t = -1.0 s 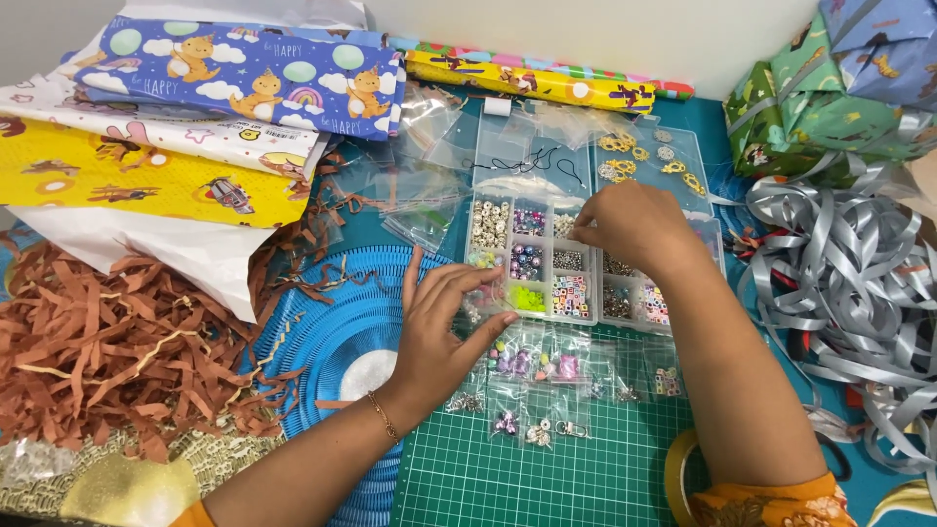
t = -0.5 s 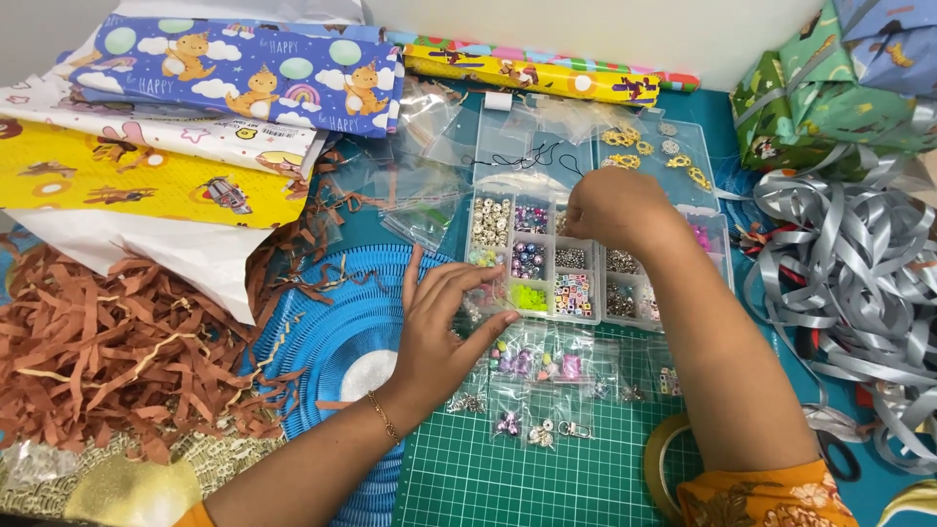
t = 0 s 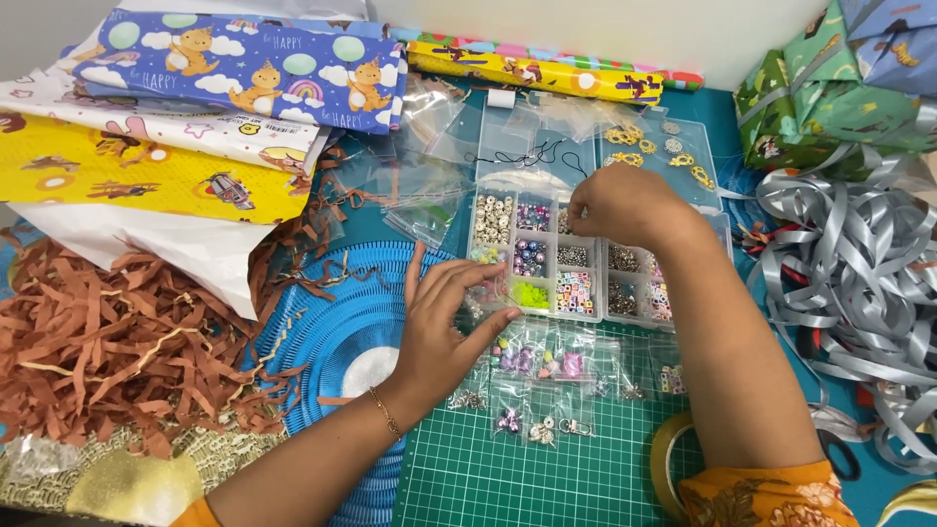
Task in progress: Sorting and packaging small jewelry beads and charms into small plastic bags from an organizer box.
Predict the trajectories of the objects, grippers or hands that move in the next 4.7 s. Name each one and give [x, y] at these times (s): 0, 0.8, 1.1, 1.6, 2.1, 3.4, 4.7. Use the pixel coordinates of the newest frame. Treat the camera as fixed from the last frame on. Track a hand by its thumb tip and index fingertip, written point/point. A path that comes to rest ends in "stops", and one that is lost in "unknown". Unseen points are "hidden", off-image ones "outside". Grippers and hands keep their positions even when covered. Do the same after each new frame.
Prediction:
left hand: [519, 312]/[502, 270] [524, 319]/[506, 277] [530, 325]/[519, 282] [526, 320]/[513, 277] stops

